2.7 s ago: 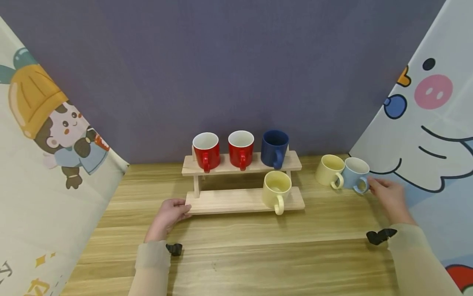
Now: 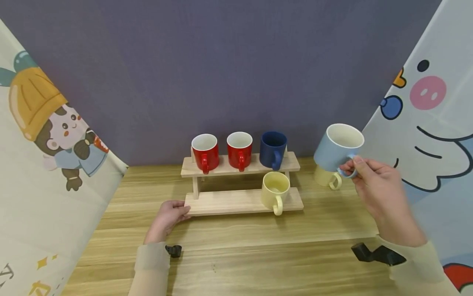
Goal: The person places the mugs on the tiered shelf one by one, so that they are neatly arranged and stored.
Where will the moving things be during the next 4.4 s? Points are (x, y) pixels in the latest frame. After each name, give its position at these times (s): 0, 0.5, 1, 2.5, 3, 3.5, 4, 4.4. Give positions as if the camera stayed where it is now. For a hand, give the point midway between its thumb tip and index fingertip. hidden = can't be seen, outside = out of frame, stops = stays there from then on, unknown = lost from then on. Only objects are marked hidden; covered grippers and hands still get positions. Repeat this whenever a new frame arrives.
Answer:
light blue mug: (338, 148) (297, 159) (254, 179) (243, 190) stops
right hand: (353, 162) (312, 174) (266, 197) (244, 204) (242, 204) (243, 207) (247, 208) (264, 199)

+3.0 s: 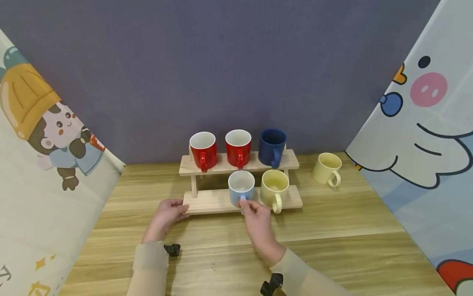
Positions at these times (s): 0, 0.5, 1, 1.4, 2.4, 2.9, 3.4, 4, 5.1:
pale yellow mug: (327, 169) (327, 169) (327, 169) (327, 169) (327, 169) (327, 169) (327, 169) (328, 168) (336, 158)
right hand: (241, 203) (242, 206) (246, 207) (263, 198) (346, 162) (347, 167) (340, 174) (337, 175) (339, 163)

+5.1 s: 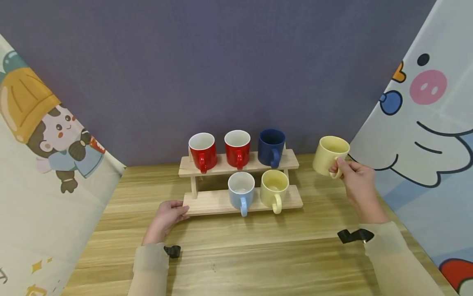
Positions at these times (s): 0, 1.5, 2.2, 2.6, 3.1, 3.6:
pale yellow mug: (330, 155) (271, 160) (214, 187) (200, 197) (203, 197) hidden
right hand: (338, 162) (284, 172) (225, 201) (207, 212) (204, 209) unknown

